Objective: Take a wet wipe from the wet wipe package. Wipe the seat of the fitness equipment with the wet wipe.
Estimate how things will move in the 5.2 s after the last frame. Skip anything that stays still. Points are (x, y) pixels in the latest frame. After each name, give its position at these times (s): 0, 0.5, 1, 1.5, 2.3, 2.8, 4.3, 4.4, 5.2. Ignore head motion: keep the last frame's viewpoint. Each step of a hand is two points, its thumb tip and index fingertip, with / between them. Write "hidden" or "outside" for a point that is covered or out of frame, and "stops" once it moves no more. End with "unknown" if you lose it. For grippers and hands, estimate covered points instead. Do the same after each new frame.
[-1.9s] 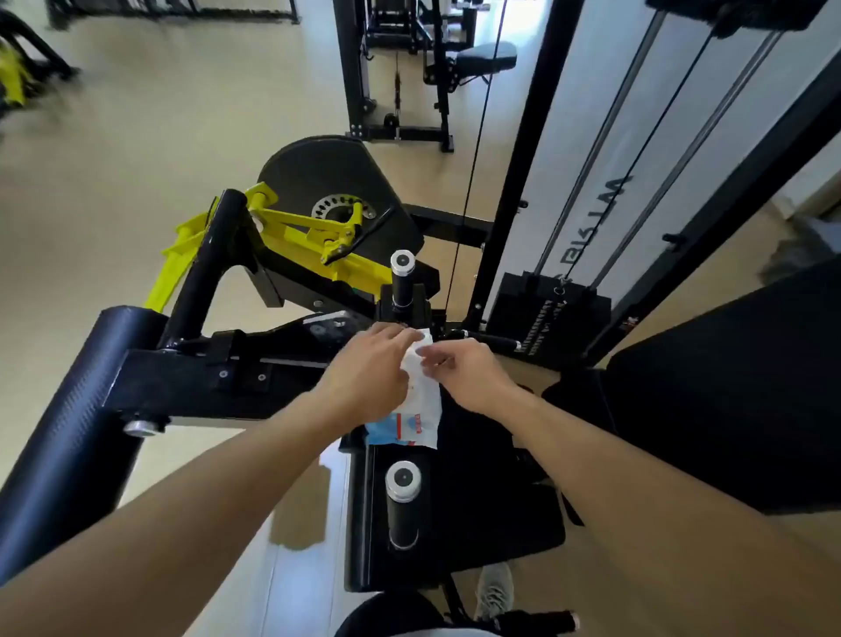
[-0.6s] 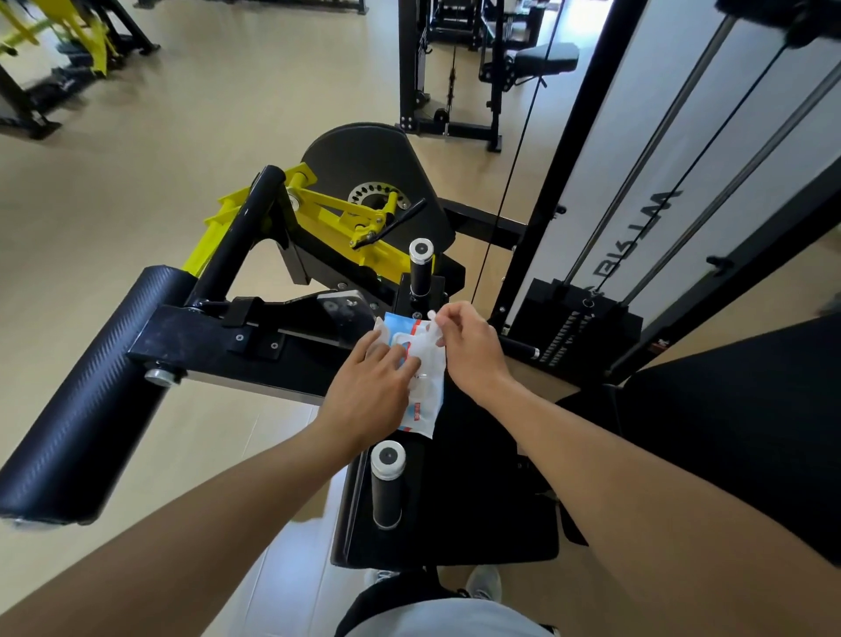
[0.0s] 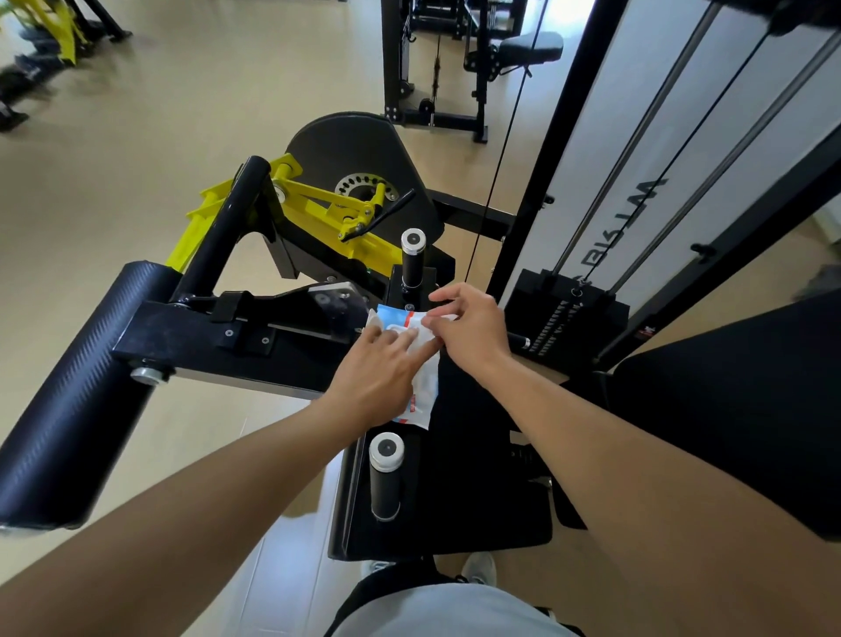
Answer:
white wet wipe: (427, 327) (422, 319) (432, 329) (438, 292) (453, 393) (463, 386) (735, 535) (753, 533) (752, 451)
left hand: (404, 377)/(436, 333) (416, 374)/(397, 364) (410, 373)/(401, 356) (415, 372)/(399, 354) (400, 374)/(399, 341) (411, 385)/(412, 352) (714, 504)/(701, 502) (720, 507)/(703, 497) (765, 419)/(745, 426)
right hand: (427, 318)/(432, 297) (417, 281)/(421, 279) (446, 336)/(428, 295) (472, 266)/(466, 267) (403, 351)/(402, 351) (432, 363)/(435, 352) (774, 509)/(733, 495) (782, 505)/(767, 494) (748, 454)/(728, 430)

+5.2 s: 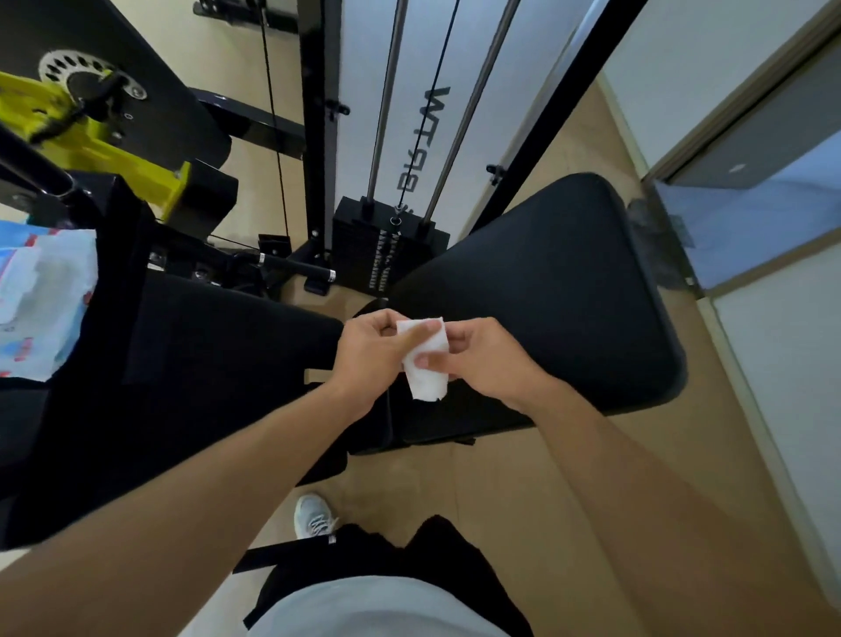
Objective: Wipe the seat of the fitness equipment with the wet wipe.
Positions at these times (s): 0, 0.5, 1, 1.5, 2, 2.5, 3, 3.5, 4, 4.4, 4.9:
white wet wipe: (423, 357) (535, 333) (551, 371) (559, 372) (568, 342) (603, 376) (505, 326) (491, 404) (493, 411) (522, 346) (456, 317)
left hand: (432, 323)/(423, 333) (472, 281)/(472, 281) (482, 303)/(473, 284) (488, 312)/(471, 287) (517, 344)/(503, 308) (523, 365)/(502, 321) (467, 363)/(438, 336) (438, 371)/(413, 355) (438, 380)/(413, 364) (466, 376)/(442, 350) (448, 385)/(435, 360)
right hand: (414, 360)/(410, 339) (532, 344)/(525, 341) (559, 366)/(514, 346) (560, 368)/(520, 340) (577, 346)/(535, 309) (624, 410)/(603, 361) (513, 332)/(483, 302) (504, 404)/(465, 388) (506, 412)/(470, 398) (532, 353)/(504, 323) (458, 323)/(435, 302)

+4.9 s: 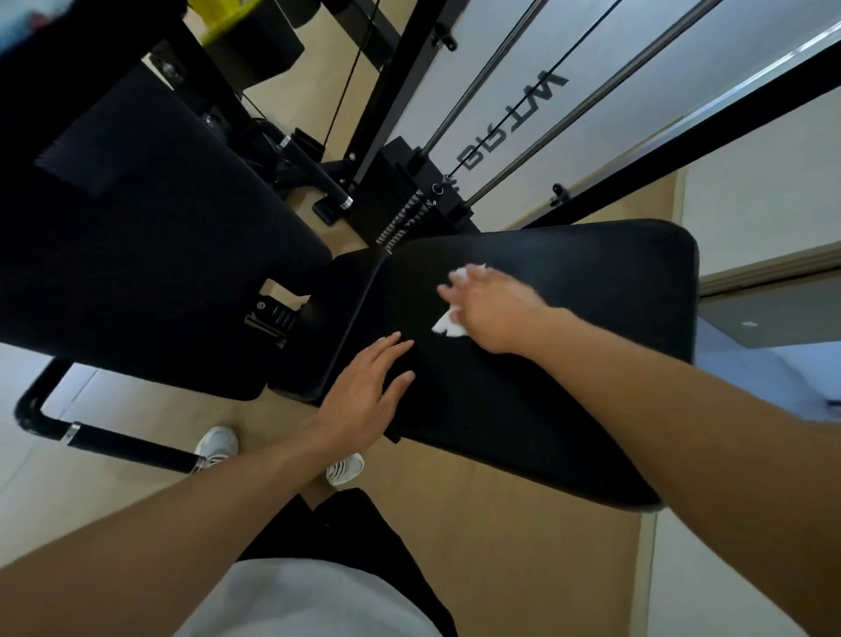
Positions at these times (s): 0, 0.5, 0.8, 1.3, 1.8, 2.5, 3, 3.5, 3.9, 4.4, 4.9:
white wet wipe: (456, 305) (401, 333) (435, 262) (414, 260) (482, 239) (679, 323) (682, 257) (693, 308) (605, 509) (482, 326) (441, 314)
left hand: (409, 370)/(409, 337) (365, 361)/(361, 341) (349, 363)/(343, 344) (335, 378)/(332, 365) (404, 351)/(398, 322) (592, 365)/(600, 316) (651, 358)/(655, 306) (622, 401)/(618, 357) (514, 455)/(514, 425) (431, 452)/(417, 420) (352, 395)/(358, 392)
right hand: (455, 312)/(443, 278) (409, 347)/(404, 318) (443, 265)/(438, 225) (420, 267)/(425, 246) (491, 251)/(490, 233) (689, 336)/(706, 305) (706, 270)/(699, 243) (703, 337)/(694, 288) (627, 548)/(578, 525) (504, 327)/(499, 312) (451, 310)/(446, 292)

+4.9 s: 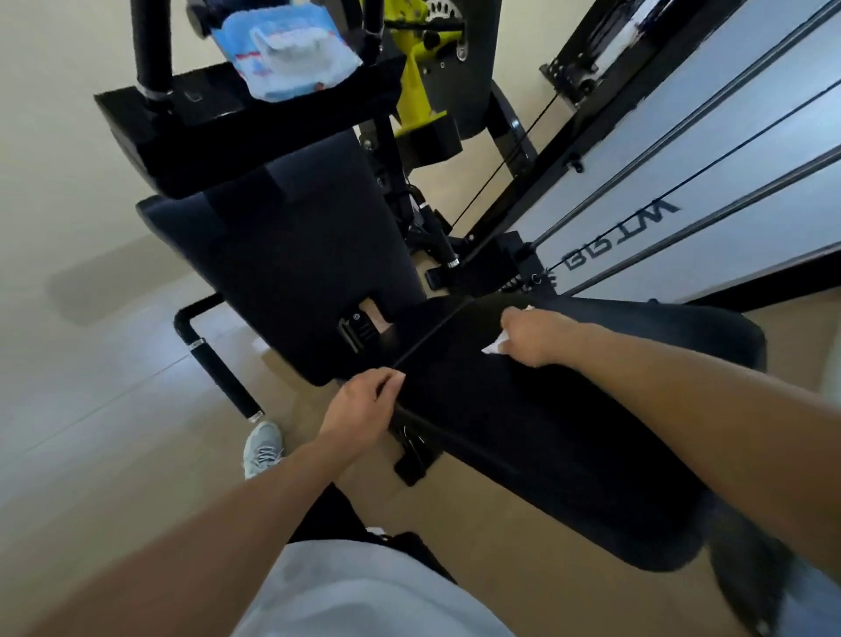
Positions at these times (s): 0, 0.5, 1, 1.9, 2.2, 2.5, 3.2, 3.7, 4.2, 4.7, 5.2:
white wet wipe: (498, 344) (447, 329) (389, 359) (446, 310) (408, 329) (406, 345) (413, 339) (447, 308) (420, 309) (399, 323) (362, 366)
left hand: (400, 373)/(406, 379) (383, 345)/(388, 343) (363, 365)/(368, 360) (387, 361)/(392, 346) (375, 360)/(374, 346) (370, 369)/(364, 357) (366, 356)/(367, 351) (382, 359)/(378, 352) (350, 366)/(345, 358) (314, 371)/(321, 369) (322, 365)/(327, 363)
right hand: (507, 341)/(509, 329) (444, 347)/(440, 340) (382, 366)/(394, 371) (454, 308)/(454, 313) (406, 332)/(420, 340) (414, 344)/(402, 341) (418, 337)/(411, 343) (447, 311)/(452, 317) (418, 317)/(426, 306) (399, 329)/(405, 322) (366, 377)/(364, 381)

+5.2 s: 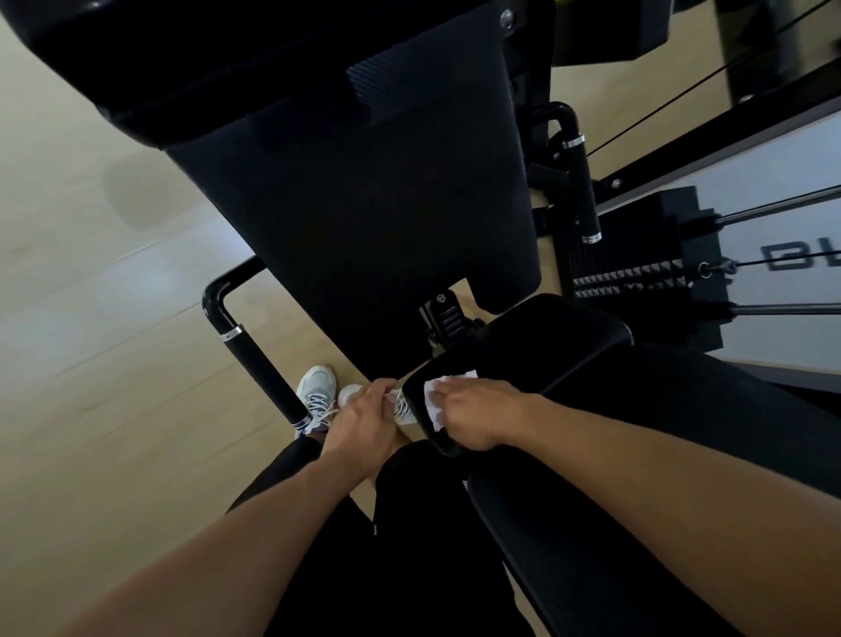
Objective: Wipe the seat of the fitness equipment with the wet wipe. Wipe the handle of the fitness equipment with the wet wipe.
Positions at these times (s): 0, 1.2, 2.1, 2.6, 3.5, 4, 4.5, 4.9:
white wet wipe: (442, 397) (411, 388) (497, 371) (521, 321) (566, 222) (522, 202) (590, 152) (586, 182)
left hand: (389, 392)/(396, 381) (369, 447)/(378, 434) (389, 439)/(403, 430) (482, 346)/(496, 338) (477, 288)/(492, 281) (481, 181)/(501, 163) (541, 144)/(568, 96) (530, 143)/(563, 99)
right hand: (446, 419)/(441, 416) (422, 422)/(399, 378) (482, 391)/(492, 366) (576, 307)/(575, 308) (585, 203)/(570, 210) (501, 208)/(518, 189) (578, 145)/(576, 141) (601, 181)/(580, 189)

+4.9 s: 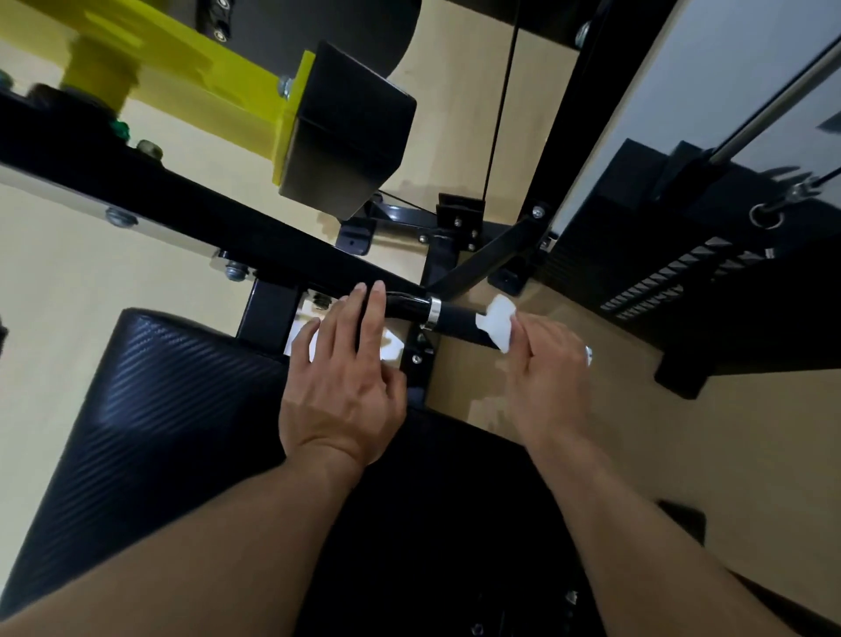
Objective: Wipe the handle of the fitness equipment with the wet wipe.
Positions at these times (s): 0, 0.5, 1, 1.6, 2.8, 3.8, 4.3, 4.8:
white wet wipe: (498, 322) (461, 331) (448, 313) (526, 328) (443, 307) (460, 311) (465, 589) outside
left hand: (386, 363)/(368, 285) (388, 362)/(370, 283) (390, 359)/(374, 283) (391, 358)/(373, 281) (389, 360)/(373, 283) (390, 359)/(373, 284) (418, 355)/(375, 282) outside/(506, 628)
right hand: (514, 317)/(502, 323) (462, 336)/(472, 317) (448, 317)/(458, 281) (524, 327)/(514, 330) (435, 334)/(446, 290) (459, 321)/(456, 296) (535, 571)/(516, 543) outside

